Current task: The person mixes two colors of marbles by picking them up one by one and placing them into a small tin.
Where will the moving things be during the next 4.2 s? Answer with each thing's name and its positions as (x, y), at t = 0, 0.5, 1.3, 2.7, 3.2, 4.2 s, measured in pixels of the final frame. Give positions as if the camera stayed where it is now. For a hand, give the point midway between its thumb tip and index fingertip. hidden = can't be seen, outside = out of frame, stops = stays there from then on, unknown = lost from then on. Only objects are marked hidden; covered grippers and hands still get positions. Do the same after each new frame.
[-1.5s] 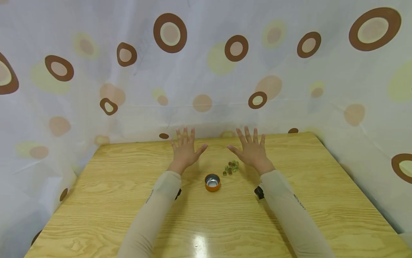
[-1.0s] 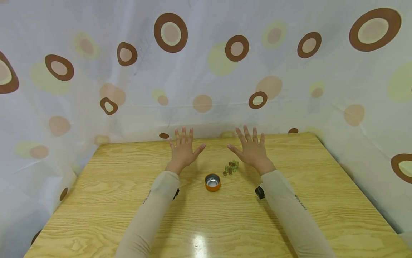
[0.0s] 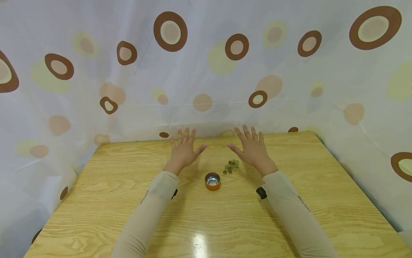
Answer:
left hand: (206, 136) (207, 138) (209, 143) (219, 160) (218, 173) (217, 178)

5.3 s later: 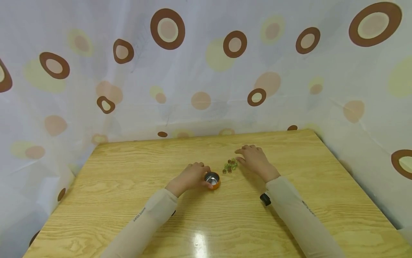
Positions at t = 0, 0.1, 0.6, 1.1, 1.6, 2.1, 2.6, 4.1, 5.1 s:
green glass marble: (235, 161) (235, 161) (235, 161) (235, 161) (237, 160) (235, 159) (226, 163) (213, 176) (212, 180)
right hand: (239, 155) (239, 156) (240, 158) (239, 159) (240, 160) (239, 159) (230, 164) (217, 177) (227, 163)

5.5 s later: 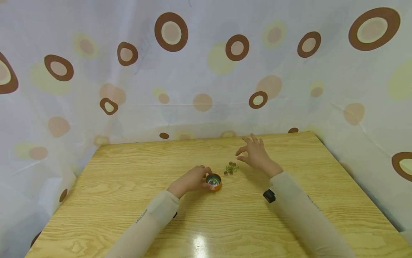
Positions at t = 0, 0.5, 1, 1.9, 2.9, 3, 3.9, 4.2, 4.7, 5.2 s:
green glass marble: hidden hidden (254, 159) (247, 155) (220, 169) (218, 172) (215, 182) hidden hidden hidden
right hand: (241, 156) (253, 156) (256, 159) (249, 155) (225, 169) (224, 172) (221, 174) (230, 166) (240, 164) (241, 166)

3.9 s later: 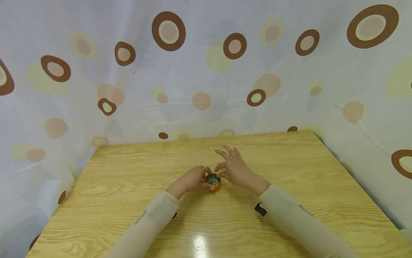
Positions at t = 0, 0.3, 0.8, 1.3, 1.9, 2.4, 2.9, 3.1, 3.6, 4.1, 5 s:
green glass marble: hidden hidden hidden (235, 165) (235, 165) (236, 165) (237, 163) (235, 162) (223, 168) (217, 176) (214, 179)
right hand: (221, 173) (229, 164) (239, 162) (241, 164) (240, 165) (240, 165) (240, 164) (239, 162) (228, 168) (221, 176) (220, 177)

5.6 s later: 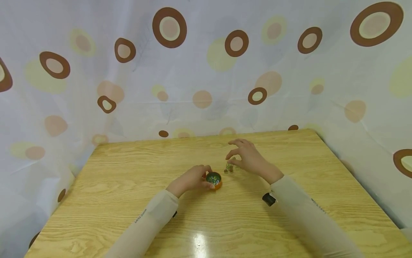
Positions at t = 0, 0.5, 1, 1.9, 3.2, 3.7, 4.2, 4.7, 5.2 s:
green glass marble: (235, 168) (235, 168) (237, 167) (234, 166) (217, 175) hidden hidden hidden hidden
right hand: (232, 161) (240, 162) (240, 167) (238, 167) (222, 172) (231, 163) (239, 159) stops

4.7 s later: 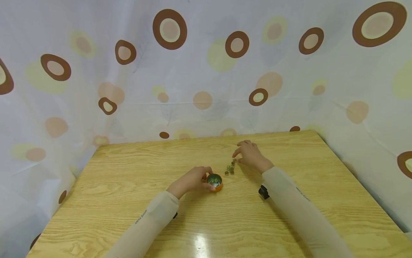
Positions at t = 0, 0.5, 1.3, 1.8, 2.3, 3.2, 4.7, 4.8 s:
brown glass marble: (234, 161) (234, 160) (237, 161) (228, 168) (220, 177) hidden hidden hidden
right hand: (239, 158) (239, 159) (241, 161) (232, 168) (225, 176) (228, 169) (237, 173) (237, 173)

